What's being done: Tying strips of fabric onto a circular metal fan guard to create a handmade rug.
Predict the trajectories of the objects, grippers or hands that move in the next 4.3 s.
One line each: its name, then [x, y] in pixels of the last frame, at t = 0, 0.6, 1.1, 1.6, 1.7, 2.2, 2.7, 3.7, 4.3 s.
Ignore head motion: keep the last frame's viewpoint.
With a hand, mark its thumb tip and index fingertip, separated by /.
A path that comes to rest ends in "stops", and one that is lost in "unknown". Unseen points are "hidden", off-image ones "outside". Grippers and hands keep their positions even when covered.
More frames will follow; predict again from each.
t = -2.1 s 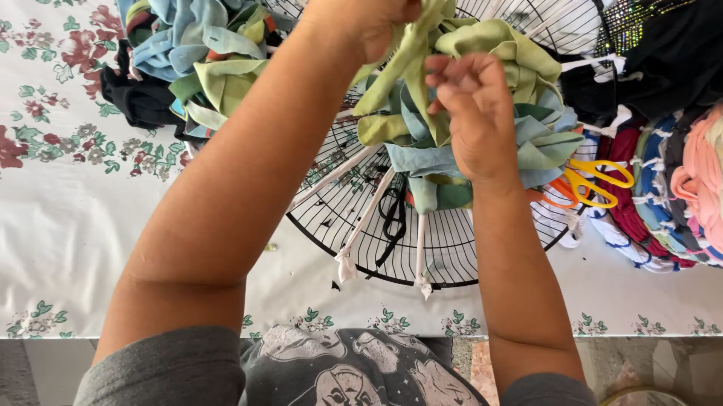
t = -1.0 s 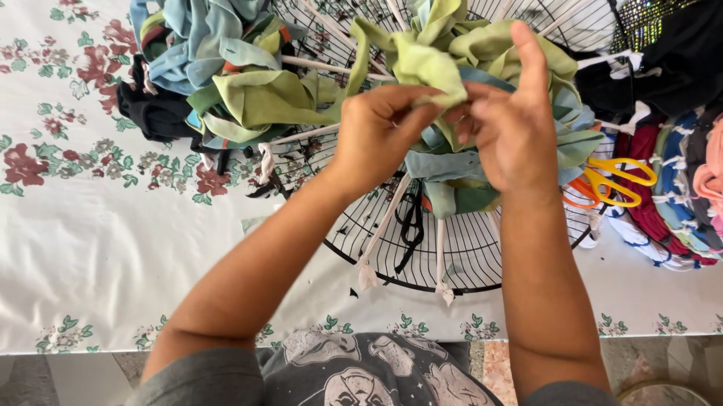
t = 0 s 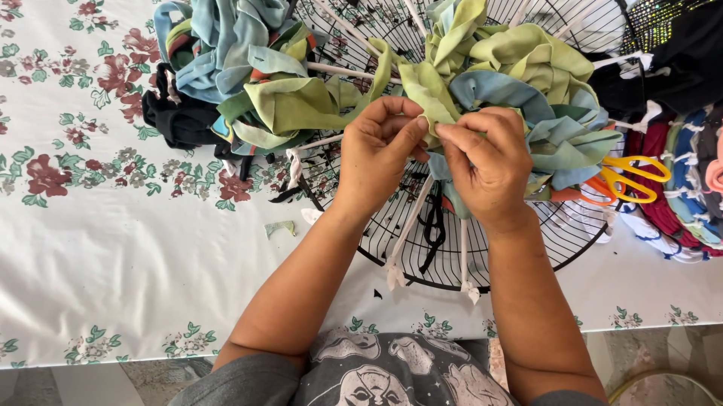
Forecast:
light green fabric strip: [429, 99] [427, 99] [426, 105] [425, 107] [422, 99] [318, 73] [323, 90] [437, 91] [421, 96]
left hand: [422, 120]/[420, 114] [424, 126]/[420, 102] [426, 130]/[429, 117] [429, 133]/[436, 135] [432, 133]/[435, 133] [180, 83]/[203, 67] [216, 72]/[230, 77] [332, 80]/[334, 78] [326, 78]/[332, 80]
right hand: [443, 134]/[445, 128] [434, 138]/[438, 132] [443, 126]/[447, 125] [446, 125]/[449, 122] [440, 126]/[444, 108] [429, 103]/[435, 64] [387, 81]/[386, 71] [546, 24]/[551, 67] [504, 25]/[518, 70]

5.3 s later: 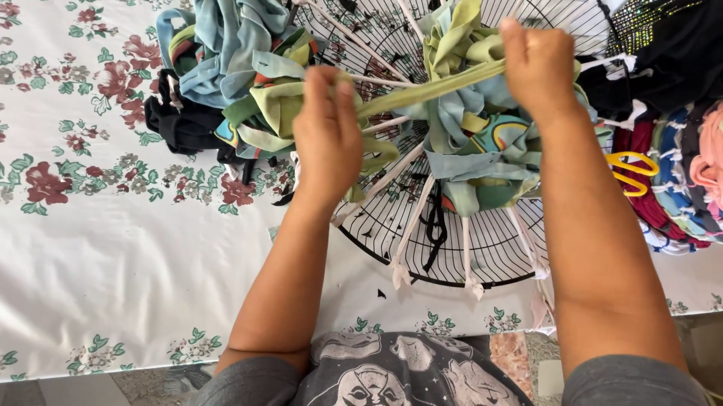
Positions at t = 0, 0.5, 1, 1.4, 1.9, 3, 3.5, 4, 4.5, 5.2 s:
light green fabric strip: [429, 90] [416, 114] [460, 137] [475, 124] [475, 119] [463, 150] [471, 147] [485, 152] [489, 150] [489, 144]
left hand: [338, 82]/[339, 83] [419, 117]/[411, 109] [452, 137]/[444, 133] [466, 123]/[466, 125] [467, 120]/[474, 126] [452, 145]/[460, 144] [370, 12]/outside [471, 129]/[470, 119] [450, 89]/[469, 52] [447, 64]/[482, 18]
right hand: [504, 25]/[515, 63] [431, 97]/[437, 124] [478, 135]/[478, 136] [483, 141]/[483, 131] [476, 136]/[480, 130] [465, 147]/[468, 143] [497, 143]/[502, 139] [505, 140]/[506, 136] [507, 141]/[514, 137] [513, 139]/[518, 133]

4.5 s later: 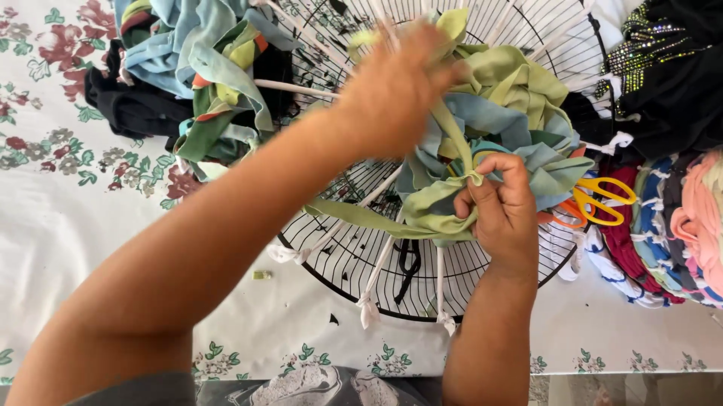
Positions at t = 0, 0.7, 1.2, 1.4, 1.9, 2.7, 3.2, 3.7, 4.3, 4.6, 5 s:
light green fabric strip: [454, 183] [453, 178] [461, 173] [462, 181] [470, 186] [459, 167] [460, 183] [461, 178] [464, 181] [454, 175] [460, 173]
left hand: [420, 114]/[443, 79] [415, 87]/[455, 44] unknown
right hand: [473, 177]/[480, 172] [479, 175]/[485, 169] [480, 179]/[484, 175] [478, 177]/[482, 175] [471, 187]/[475, 182] [470, 185]/[476, 182] [469, 184]/[476, 182] [465, 186]/[471, 184] [463, 188]/[470, 180] [465, 182]/[471, 187] [475, 172]/[486, 178]

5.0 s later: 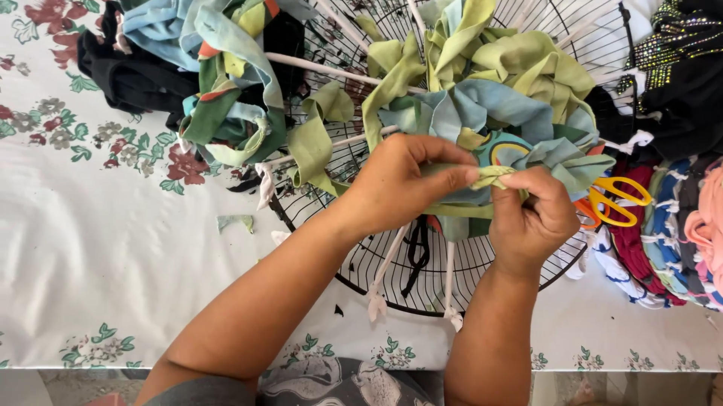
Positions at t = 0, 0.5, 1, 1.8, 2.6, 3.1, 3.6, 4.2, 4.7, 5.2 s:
light green fabric strip: [488, 176] [476, 171] [474, 164] [491, 194] [489, 194] [488, 193] [471, 166] [466, 165] [434, 116] [439, 5]
left hand: [474, 177]/[472, 169] [449, 178]/[441, 173] [431, 172]/[423, 162] [468, 205]/[471, 189] [478, 190]/[483, 180] [462, 187]/[451, 179] [429, 134]/[416, 149] [441, 148]/[407, 149] outside/[400, 17] outside
right hand: [502, 175]/[514, 182] [503, 168]/[507, 159] [518, 165]/[519, 162] [514, 170]/[520, 170] [514, 184]/[503, 182] [546, 160]/[531, 194] [537, 155]/[523, 189] [512, 148]/[512, 194] [531, 89]/[522, 140] [572, 22]/[555, 79]

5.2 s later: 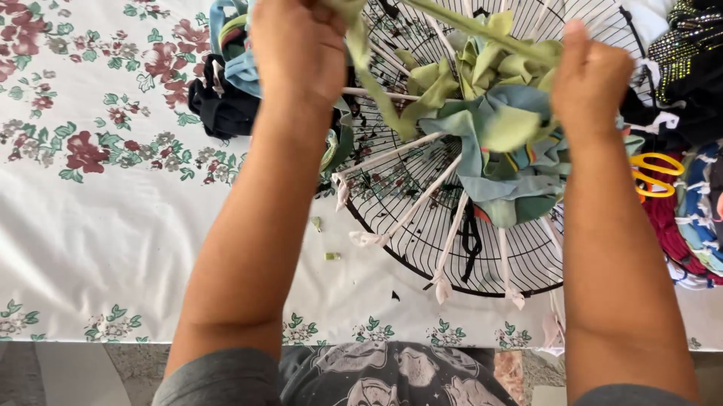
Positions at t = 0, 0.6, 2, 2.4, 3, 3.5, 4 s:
light green fabric strip: [452, 34] [448, 42] [425, 56] [428, 40] [475, 69] [439, 125] hidden
left hand: outside [443, 28]/[449, 40] [436, 53]/[428, 27] unknown
right hand: [568, 31]/[561, 79] [475, 53]/[494, 91] [440, 31]/[440, 25] [395, 74]/[390, 56] [467, 63]/[432, 47] [479, 107]/[455, 79] [487, 131]/[496, 114]

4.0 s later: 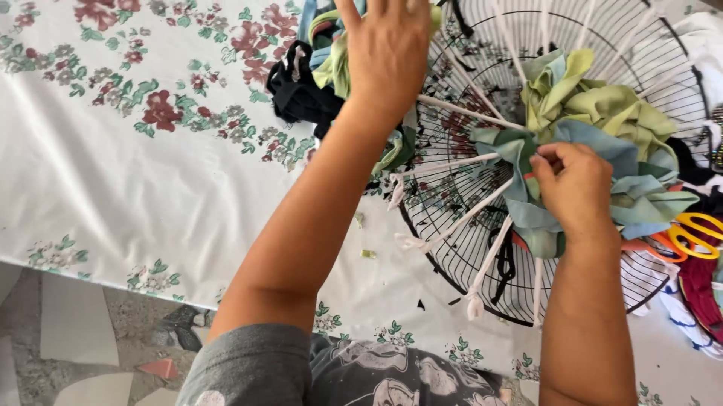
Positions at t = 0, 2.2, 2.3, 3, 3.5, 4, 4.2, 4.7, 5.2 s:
light blue fabric strip: [593, 144] [535, 67] [532, 40] [515, 91] [540, 87] [480, 73] [532, 85] [492, 102] [468, 91]
right hand: [534, 162]/[547, 146] [599, 93]/[584, 102] [609, 78]/[591, 91] [554, 106]/[501, 125] [579, 73]/[557, 83] [553, 82]/[542, 117] [591, 34]/[566, 88] [533, 85]/[517, 101] [509, 78]/[484, 87]

